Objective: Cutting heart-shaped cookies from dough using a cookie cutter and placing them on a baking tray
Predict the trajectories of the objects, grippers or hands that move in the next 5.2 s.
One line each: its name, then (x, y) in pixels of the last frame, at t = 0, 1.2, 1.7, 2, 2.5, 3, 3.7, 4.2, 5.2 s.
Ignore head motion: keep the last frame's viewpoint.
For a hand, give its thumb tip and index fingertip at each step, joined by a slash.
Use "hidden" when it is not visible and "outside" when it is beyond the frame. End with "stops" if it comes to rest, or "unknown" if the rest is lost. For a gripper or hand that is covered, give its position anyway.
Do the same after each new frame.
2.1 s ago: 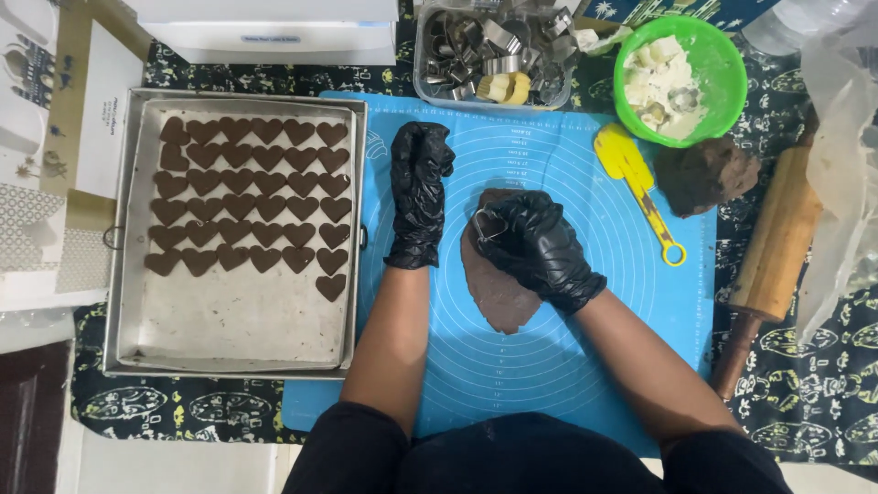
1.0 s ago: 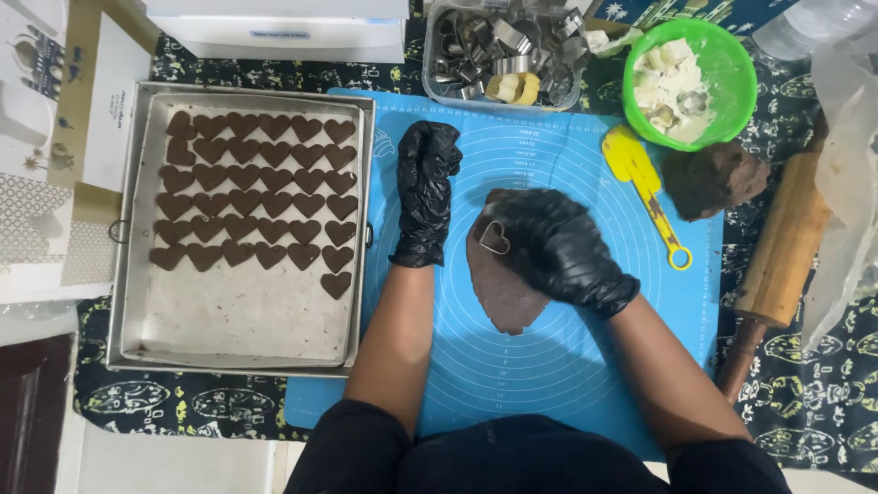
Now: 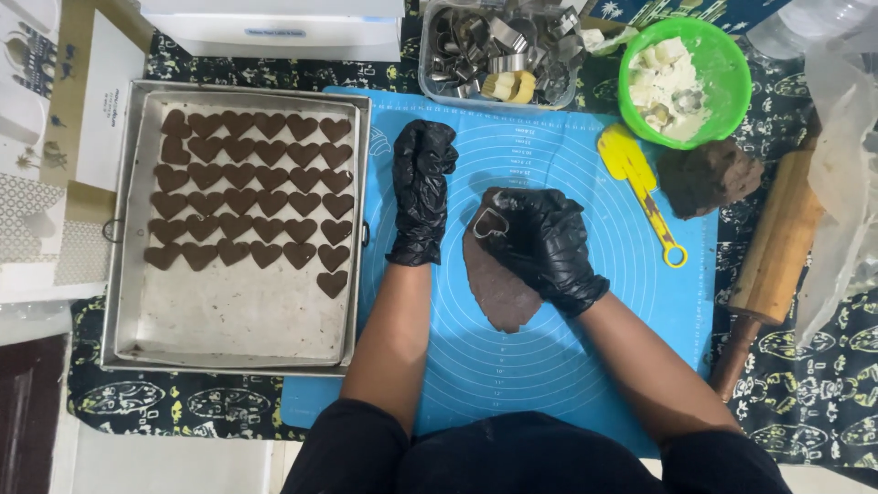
metal heart-shaped cookie cutter: (490, 224) (485, 222) (485, 223) (484, 223) (485, 223) (485, 223) (484, 224) (591, 159) (518, 225)
left hand: (426, 135)/(423, 118) (421, 137)/(400, 113) (414, 138)/(396, 113) (414, 138)/(396, 113) (413, 140)/(395, 118) (414, 136)/(395, 112) (418, 132)/(397, 110) (463, 127)/(457, 115) (456, 134)/(446, 112)
right hand: (489, 230)/(500, 187) (546, 191)/(579, 183) (478, 279)/(469, 211) (482, 281)/(472, 216) (476, 283)/(470, 213) (504, 241)/(500, 202) (486, 238)/(491, 231) (593, 172)/(596, 178) (517, 243)/(553, 243)

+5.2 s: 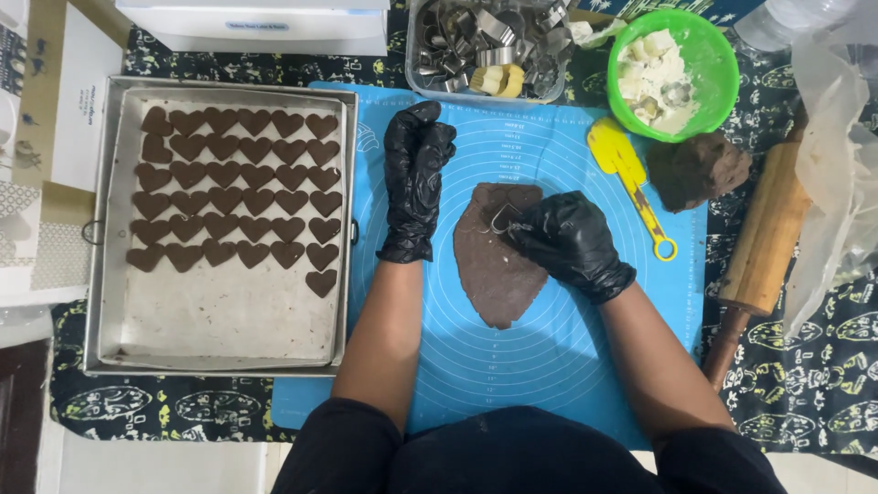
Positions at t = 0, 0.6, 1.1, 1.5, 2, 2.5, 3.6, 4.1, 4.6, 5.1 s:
metal heart-shaped cookie cutter: (508, 221) (507, 221) (510, 219) (510, 219) (509, 220) (508, 220) (573, 174) (544, 227) stops
right hand: (507, 239)/(543, 239) (508, 240)/(533, 232) (547, 203)/(566, 197) (526, 207)/(538, 180) (504, 228)/(514, 217) (502, 226)/(507, 205) (591, 174)/(585, 165) (562, 228)/(556, 216) (560, 243)/(562, 206) (540, 250)/(557, 211)

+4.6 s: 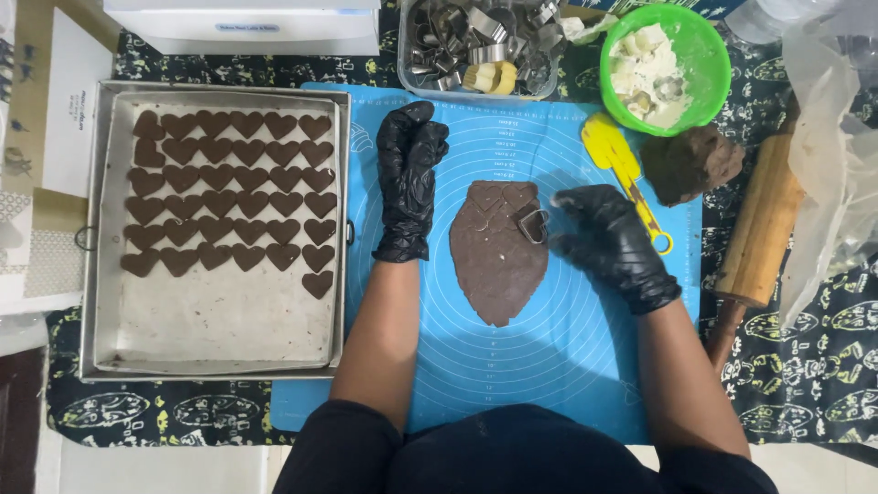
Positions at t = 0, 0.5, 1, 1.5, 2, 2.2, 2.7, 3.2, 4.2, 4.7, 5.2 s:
right hand: (555, 239)/(556, 202) (536, 247)/(552, 207) (532, 247)/(550, 218) (524, 244)/(551, 208) (531, 243)/(541, 199) (525, 252)/(532, 206) (531, 255)/(538, 211) (531, 252)/(530, 217) (554, 207)/(548, 206) (555, 217)/(575, 234) (552, 232)/(564, 237)

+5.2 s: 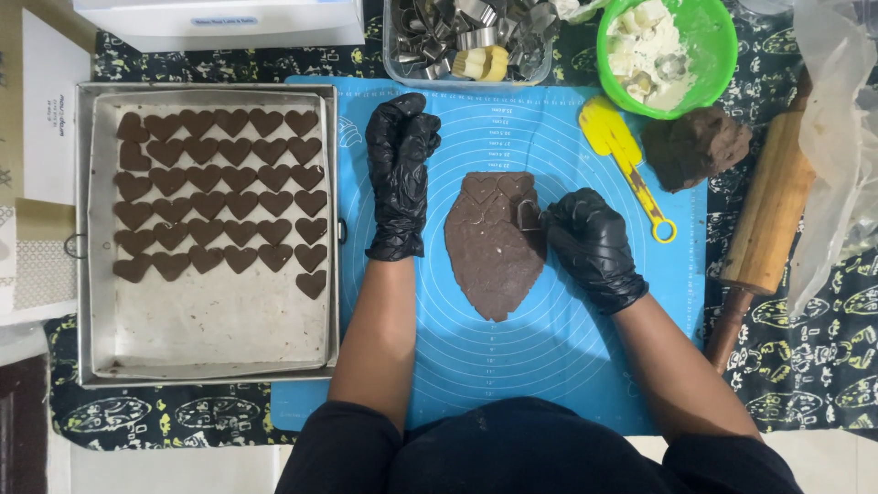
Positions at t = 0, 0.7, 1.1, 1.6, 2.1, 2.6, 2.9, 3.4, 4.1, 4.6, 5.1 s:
right hand: (551, 223)/(563, 229) (529, 248)/(534, 196) (526, 242)/(530, 204) (526, 241)/(531, 199) (523, 242)/(533, 203) (525, 238)/(528, 200) (522, 240)/(534, 203) (520, 242)/(533, 209) (528, 241)/(532, 205) (526, 243)/(530, 206) (518, 232)/(530, 208)

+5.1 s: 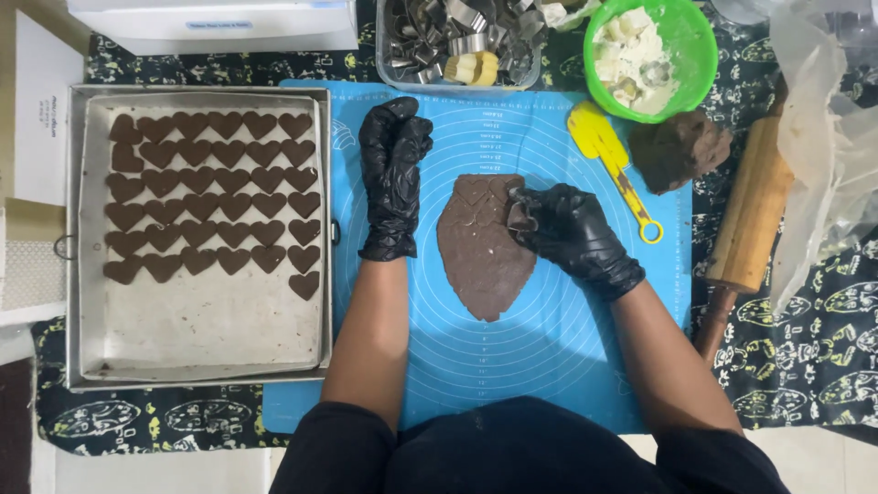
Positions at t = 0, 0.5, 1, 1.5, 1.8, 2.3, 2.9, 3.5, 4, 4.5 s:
metal heart-shaped cookie cutter: (521, 215) (607, 165) (608, 166) (604, 168) (607, 167) (592, 179) (588, 166) (590, 182) (583, 181) (461, 243)
right hand: (511, 231)/(522, 208) (612, 174)/(608, 150) (595, 190)/(625, 156) (591, 185)/(621, 145) (596, 181)/(614, 145) (597, 164)/(592, 140) (588, 163)/(595, 137) (626, 166)/(615, 175) (562, 199)/(586, 171) (473, 275)/(459, 227)

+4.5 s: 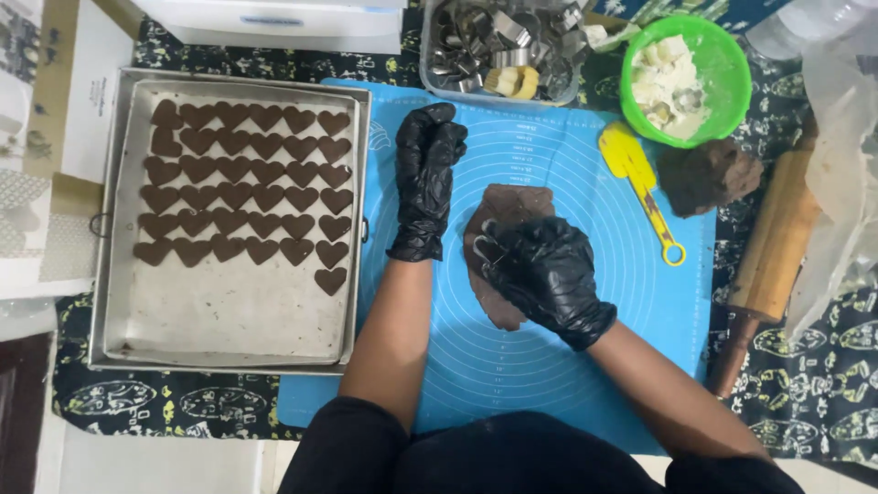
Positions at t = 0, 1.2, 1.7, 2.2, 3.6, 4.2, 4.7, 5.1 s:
right hand: (496, 281)/(487, 232) (475, 266)/(481, 217) (508, 244)/(519, 199) (507, 243)/(507, 210) (488, 274)/(485, 221) (482, 252)/(477, 214) (573, 210)/(576, 208) (575, 191)/(575, 195)

